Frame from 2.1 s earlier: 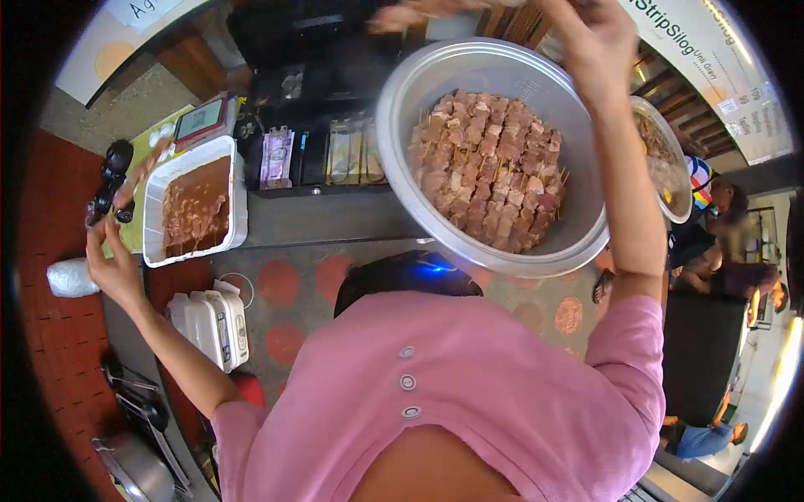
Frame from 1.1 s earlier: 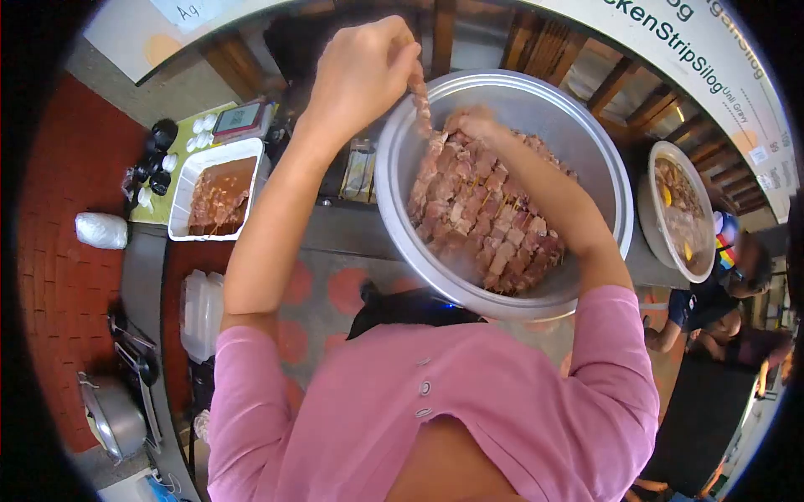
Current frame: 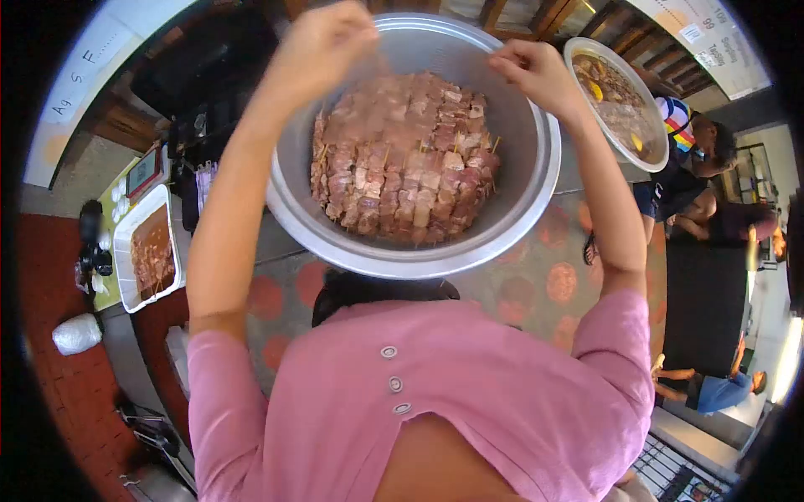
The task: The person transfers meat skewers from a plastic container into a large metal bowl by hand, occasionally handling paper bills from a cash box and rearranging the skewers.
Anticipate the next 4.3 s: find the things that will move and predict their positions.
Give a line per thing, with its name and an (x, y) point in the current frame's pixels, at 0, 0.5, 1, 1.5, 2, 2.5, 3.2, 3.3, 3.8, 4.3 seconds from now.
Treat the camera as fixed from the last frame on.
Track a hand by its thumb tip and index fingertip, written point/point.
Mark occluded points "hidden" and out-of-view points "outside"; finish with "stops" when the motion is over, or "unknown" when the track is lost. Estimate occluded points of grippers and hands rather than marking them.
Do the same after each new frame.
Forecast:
marinated meat skewer: (378, 78) (486, 176) (490, 180) hidden hidden hidden hidden hidden hidden hidden
marinated meat skewer: hidden hidden hidden hidden hidden (134, 276) (112, 288) (110, 287) (115, 283) (112, 169)
marinated meat skewer: hidden hidden hidden hidden (139, 292) (128, 285) (106, 289) (108, 282) (112, 277) (352, 69)
left hand: (376, 32)/(375, 37) (502, 119)/(500, 121) (508, 133)/(509, 128) (178, 247)/(173, 243) (122, 295)/(121, 294) (124, 288)/(125, 289) (100, 295)/(101, 297) (101, 297)/(100, 300) (99, 293)/(97, 293) (82, 203)/(80, 205)
right hand: (493, 60)/(495, 60) (545, 147)/(544, 137) (547, 139)/(549, 120) (261, 168)/(251, 167) (146, 292)/(143, 292) (124, 268)/(123, 265) (104, 269)/(100, 268) (107, 273)/(105, 272) (114, 266)/(111, 259) (396, 34)/(403, 23)

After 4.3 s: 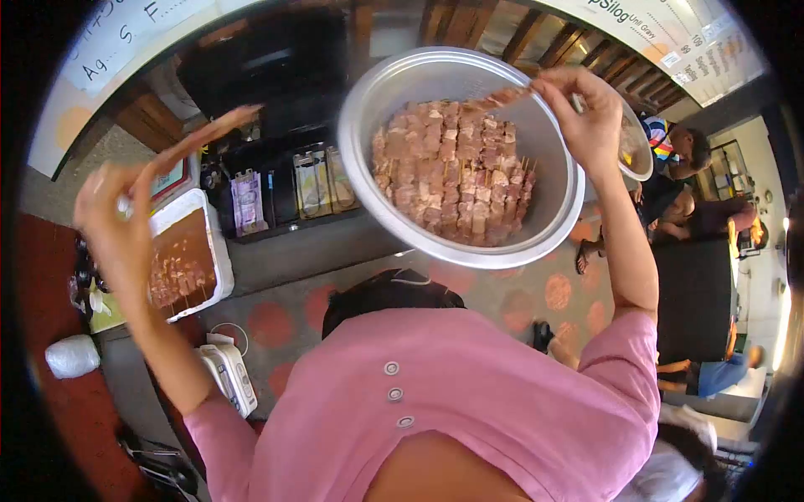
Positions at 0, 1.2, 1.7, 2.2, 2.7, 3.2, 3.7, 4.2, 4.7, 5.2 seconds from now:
marinated meat skewer: (201, 136) (478, 212) hidden hidden hidden hidden hidden hidden hidden hidden
marinated meat skewer: (496, 99) (512, 209) hidden hidden hidden hidden hidden hidden hidden hidden
marinated meat skewer: hidden hidden hidden hidden hidden (156, 285) (137, 299) (141, 292) (157, 181) (421, 151)
marinated meat skewer: hidden hidden hidden hidden (170, 293) (161, 288) (144, 291) (158, 281) (415, 81) (455, 180)
left hand: (146, 168)/(142, 171) (493, 175)/(491, 166) (176, 253)/(171, 249) (167, 302)/(159, 300) (162, 299)/(162, 295) (148, 291)/(146, 295) (119, 293)/(117, 296) (121, 304)/(118, 310) (100, 228)/(106, 229) (414, 88)/(404, 92)
right hand: (536, 84)/(540, 78) (509, 179)/(508, 172) (291, 208)/(280, 205) (191, 301)/(193, 296) (181, 292)/(179, 291) (155, 262)/(151, 262) (134, 265)/(130, 263) (152, 257)/(153, 253) (512, 29)/(503, 26) (460, 142)/(457, 139)

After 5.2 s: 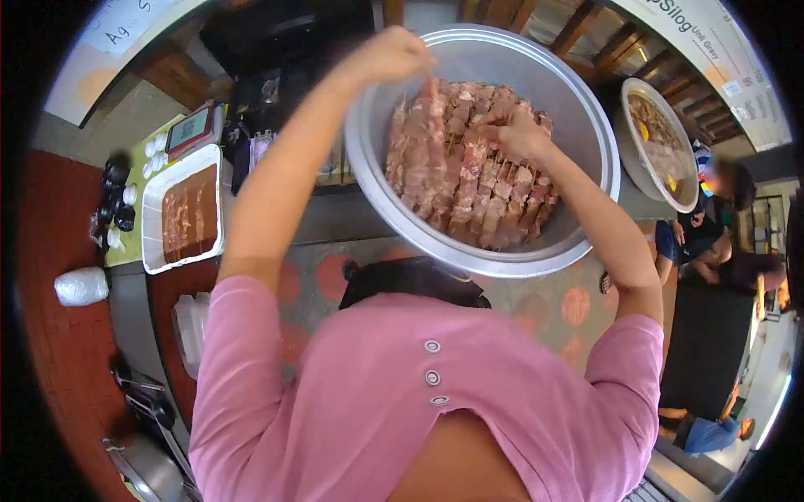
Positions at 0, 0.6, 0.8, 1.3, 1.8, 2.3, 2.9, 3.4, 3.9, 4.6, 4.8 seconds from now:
marinated meat skewer: (433, 132) (434, 170) (437, 172) hidden hidden hidden hidden hidden hidden hidden hidden
marinated meat skewer: hidden hidden hidden hidden hidden hidden (154, 239) (134, 238) (134, 231) (410, 136) (423, 154)
marinated meat skewer: hidden hidden hidden hidden hidden hidden (150, 234) (145, 239) (200, 130) (491, 186) (484, 189)
left hand: (431, 62)/(422, 66) (464, 130)/(453, 123) (469, 129)/(460, 117) (304, 98)/(293, 96) (165, 248)/(161, 247) (169, 254)/(167, 247) (138, 236)/(138, 241) (116, 241)/(115, 242) (104, 239)/(106, 239) (412, 92)/(411, 89) (426, 109)/(426, 106)
right hand: (483, 128)/(481, 125) (472, 139)/(475, 134) (475, 140)/(480, 130) (383, 78)/(381, 72) (186, 247)/(189, 246) (190, 252)/(193, 247) (152, 218)/(146, 214) (140, 214)/(135, 210) (231, 78)/(235, 75) (513, 126)/(510, 125) (506, 135)/(505, 134)

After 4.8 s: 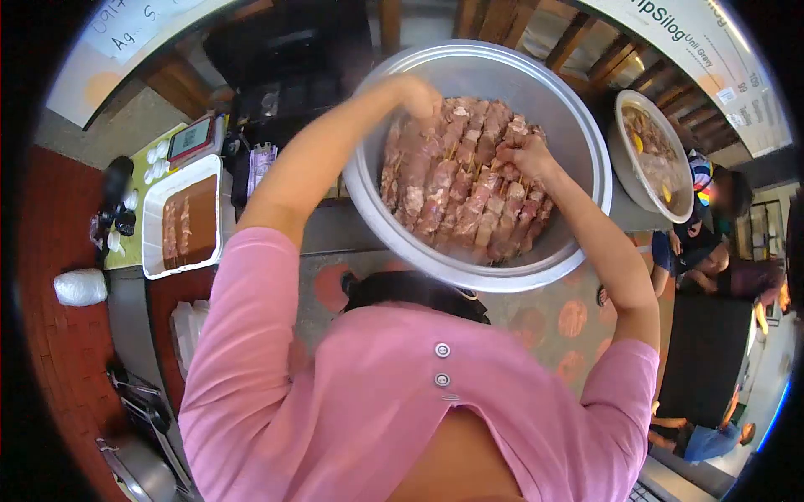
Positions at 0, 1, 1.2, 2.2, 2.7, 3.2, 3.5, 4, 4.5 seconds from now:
marinated meat skewer: (170, 231) (170, 231) (170, 231) (158, 236) (151, 241) (132, 243) (146, 250) (331, 69) (414, 185)
marinated meat skewer: (185, 226) (185, 226) (185, 226) (170, 231) (163, 238) (150, 249) (162, 234) (437, 62) (442, 186)
left hand: (421, 125)/(421, 121) (202, 163)/(201, 163) (153, 239)/(149, 242) (152, 256)/(149, 254) (131, 239)/(132, 243) (113, 247)/(111, 248) (125, 244)/(123, 247) (278, 68)/(274, 64) (446, 133)/(443, 131)
right hand: (499, 150)/(499, 149) (277, 142)/(265, 138) (191, 226)/(185, 226) (169, 256)/(169, 255) (147, 227)/(143, 226) (141, 232)/(140, 226) (158, 210)/(158, 207) (472, 58)/(473, 50) (468, 159)/(462, 151)

